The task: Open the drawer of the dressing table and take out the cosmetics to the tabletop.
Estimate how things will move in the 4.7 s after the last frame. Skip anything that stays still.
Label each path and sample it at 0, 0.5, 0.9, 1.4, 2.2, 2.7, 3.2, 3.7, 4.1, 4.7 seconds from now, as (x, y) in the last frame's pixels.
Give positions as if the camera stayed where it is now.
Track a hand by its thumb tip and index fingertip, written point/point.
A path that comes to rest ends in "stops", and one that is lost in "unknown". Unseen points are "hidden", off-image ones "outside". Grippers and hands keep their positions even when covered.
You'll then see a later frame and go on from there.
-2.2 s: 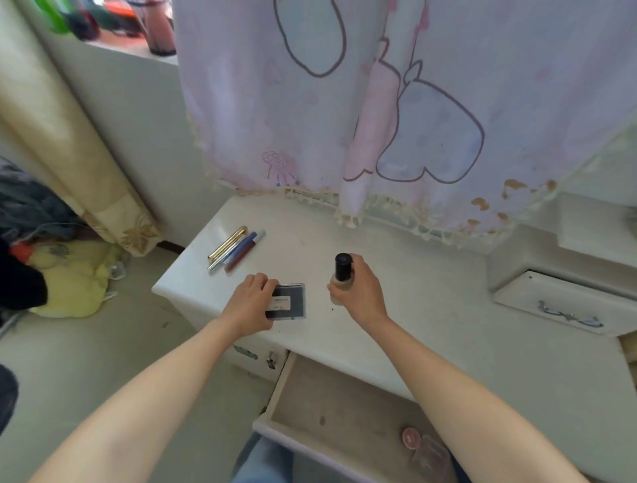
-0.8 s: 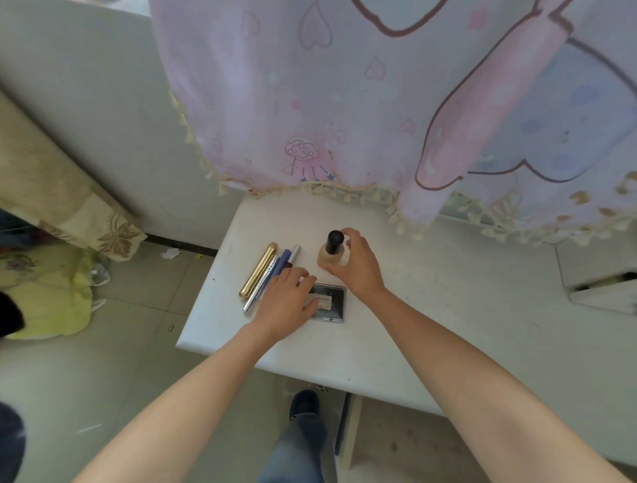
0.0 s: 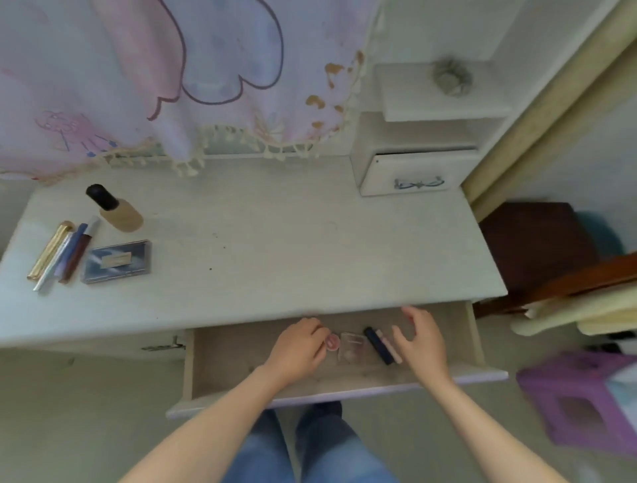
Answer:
small round pink jar: (331, 342) (331, 342) (324, 342) (299, 343) (206, 292) (178, 255) (178, 255) (174, 254) stops
clear square blush compact: (351, 348) (352, 346) (344, 348) (341, 340) (277, 278) (212, 250) (201, 248) (209, 249) stops
left hand: (324, 349)/(322, 348) (329, 348)/(332, 330) (317, 369)/(321, 349) (301, 350)/(295, 337) (209, 307)/(199, 289) (182, 282)/(170, 264) (175, 273)/(164, 258) (190, 253)/(179, 226) (317, 312)/(316, 288) (364, 348)/(361, 344)
right hand: (393, 328)/(400, 310) (354, 351)/(359, 327) (342, 357)/(343, 329) (339, 350)/(339, 318) (276, 293)/(267, 258) (208, 262)/(202, 229) (200, 262)/(191, 224) (236, 249)/(252, 209) (363, 298)/(373, 273) (402, 346)/(405, 326)

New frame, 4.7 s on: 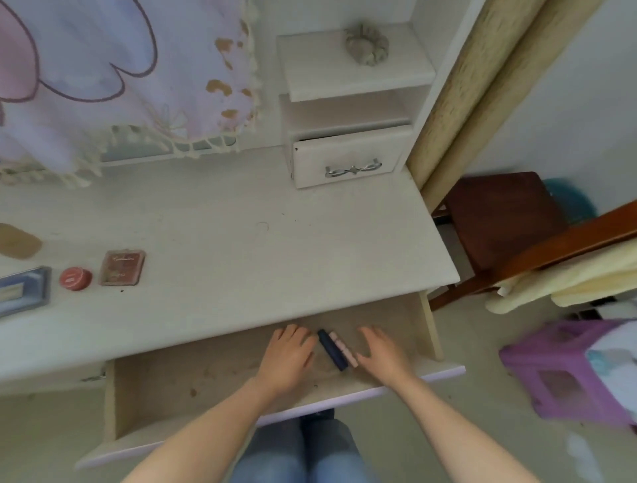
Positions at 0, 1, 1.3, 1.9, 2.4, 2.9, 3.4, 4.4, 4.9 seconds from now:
navy cosmetic tube with white tip: (329, 346) (323, 353) (306, 357) (291, 359) (282, 352) (281, 335) (193, 314) (101, 314) (16, 337)
navy tube cap: (340, 364) (340, 362) (341, 363) (338, 363) (333, 362) (321, 330) (228, 308) (115, 304) (31, 323)
pink lip gloss tube: (344, 350) (336, 342) (342, 338) (346, 350) (334, 357) (322, 320) (222, 296) (117, 292) (27, 310)
left hand: (309, 358)/(308, 353) (301, 370)/(303, 360) (285, 394)/(285, 376) (281, 388)/(275, 375) (273, 355)/(269, 350) (272, 345)/(270, 339) (182, 323)/(184, 315) (105, 317)/(104, 319) (34, 357)/(16, 339)
right hand: (354, 349)/(359, 326) (339, 348)/(340, 337) (345, 350)/(341, 337) (348, 360)/(347, 351) (335, 361)/(333, 358) (326, 337)/(322, 319) (237, 302)/(219, 289) (122, 300)/(112, 289) (27, 317)/(23, 310)

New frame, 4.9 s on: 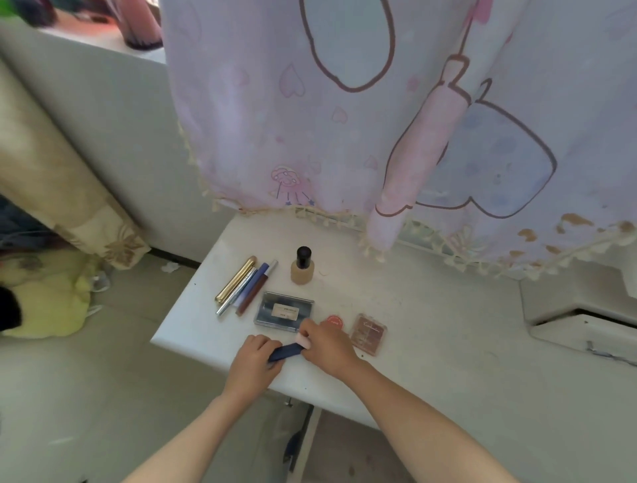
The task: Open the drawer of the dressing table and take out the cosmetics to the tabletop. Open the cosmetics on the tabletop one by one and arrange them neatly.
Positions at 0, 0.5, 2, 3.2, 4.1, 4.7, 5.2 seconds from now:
navy cosmetic tube with white tip: (282, 353) (292, 344) (285, 346) stops
navy tube cap: (297, 349) (308, 341) stops
pink lip gloss tube: (304, 340) (413, 353) stops
wide drawer with lilac front: (373, 453) (373, 453) outside (482, 477) outside outside hidden
left hand: (275, 370)/(278, 353) (292, 354)/(286, 339) outside outside/(435, 441) outside/(185, 445) (138, 430)/(142, 392) (275, 347)/(280, 328)
right hand: (305, 347)/(303, 339) (403, 349)/(412, 346) outside outside/(549, 475) (365, 464)/(373, 404) (300, 425)/(312, 386) (310, 355)/(305, 333)

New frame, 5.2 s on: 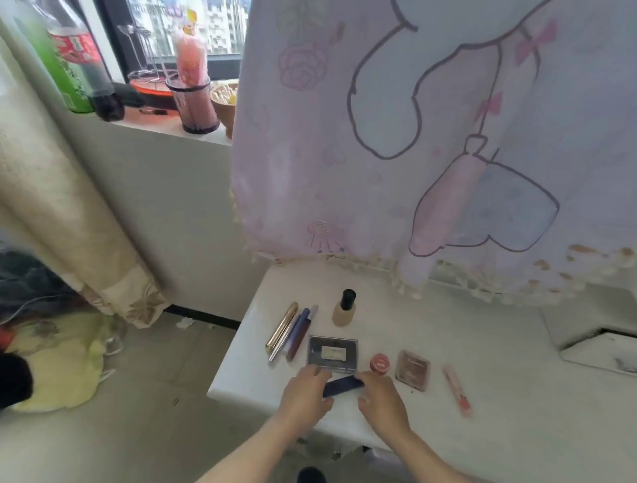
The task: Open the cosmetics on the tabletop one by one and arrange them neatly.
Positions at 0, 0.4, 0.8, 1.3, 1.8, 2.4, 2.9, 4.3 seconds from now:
navy cosmetic tube with white tip: (337, 386) (326, 367) (281, 300) (261, 297) (251, 308) (259, 320) (260, 321) (250, 323)
navy tube cap: (355, 381) (349, 367) (299, 286) (276, 281) (284, 276) (275, 283) stops
gold mascara tube: (282, 326) (282, 326) (282, 326) (282, 326) (282, 326) (282, 326) (282, 326) (276, 262)
left hand: (332, 388)/(332, 370) (324, 366)/(330, 358) (281, 312)/(284, 299) (262, 308)/(261, 297) (252, 317)/(251, 309) (255, 321)/(253, 324) (261, 324)/(256, 316) (270, 270)/(271, 264)
right hand: (363, 395)/(354, 373) (343, 368)/(339, 361) (295, 292)/(286, 279) (274, 289)/(266, 280) (288, 281)/(282, 271) (281, 286)/(277, 282) (289, 291)/(290, 280) (296, 256)/(291, 246)

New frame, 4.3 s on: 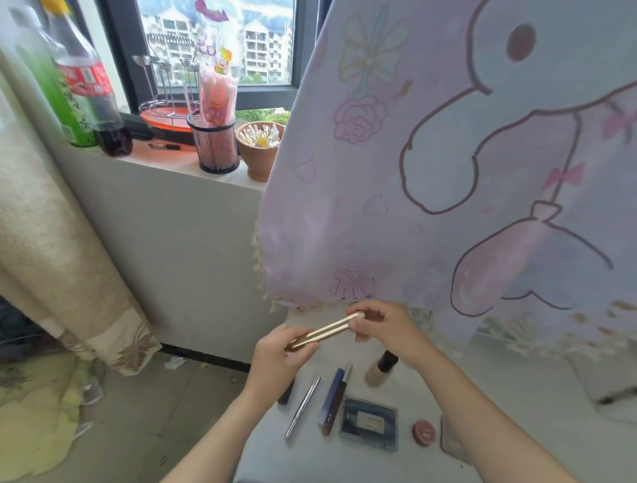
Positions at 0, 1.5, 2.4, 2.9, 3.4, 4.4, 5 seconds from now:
gold mascara tube: (324, 332) (375, 346) (366, 348) (341, 357) (333, 369) (293, 361) (295, 372)
left hand: (317, 341)/(316, 333) (358, 348)/(358, 357) (345, 351)/(357, 354) (329, 361)/(335, 357) (326, 375)/(329, 376) (292, 374)/(296, 381) (290, 388)/(292, 386)
right hand: (347, 324)/(343, 315) (377, 307)/(375, 327) (369, 313)/(375, 341) (346, 348)/(337, 329) (340, 339)/(340, 354) (332, 358)/(329, 357) (326, 358)/(316, 353)

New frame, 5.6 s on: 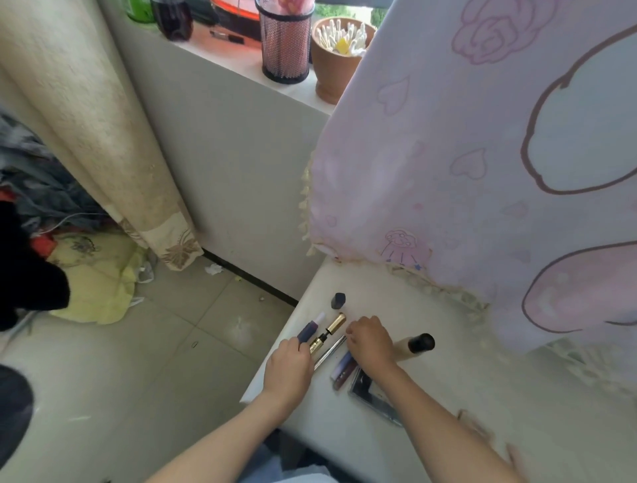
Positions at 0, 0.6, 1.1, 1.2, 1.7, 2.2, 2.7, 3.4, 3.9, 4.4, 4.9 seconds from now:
gold mascara tube: (323, 337) (315, 355) stops
slim silver makeup pen: (329, 353) (333, 365) (360, 349) (362, 345) (356, 343) (361, 334) (353, 325) (337, 359) (331, 356) (328, 364) (328, 364)
left hand: (305, 397)/(302, 384) (303, 356)/(300, 354) (348, 373)/(350, 364) (352, 358)/(348, 348) (346, 349)/(345, 340) (339, 332)/(350, 326) (345, 299)/(348, 296) (318, 331)/(317, 327) (292, 361)/(288, 335) (290, 357)/(293, 327) (292, 356)/(293, 328)
right hand: (353, 328)/(349, 327) (371, 346)/(362, 343) (391, 335)/(385, 340) (395, 332)/(392, 338) (389, 328)/(392, 341) (387, 343)/(385, 328) (370, 358)/(366, 342) (318, 389)/(321, 385) (315, 379)/(318, 381) (342, 362)/(341, 373) (339, 352)/(348, 355)

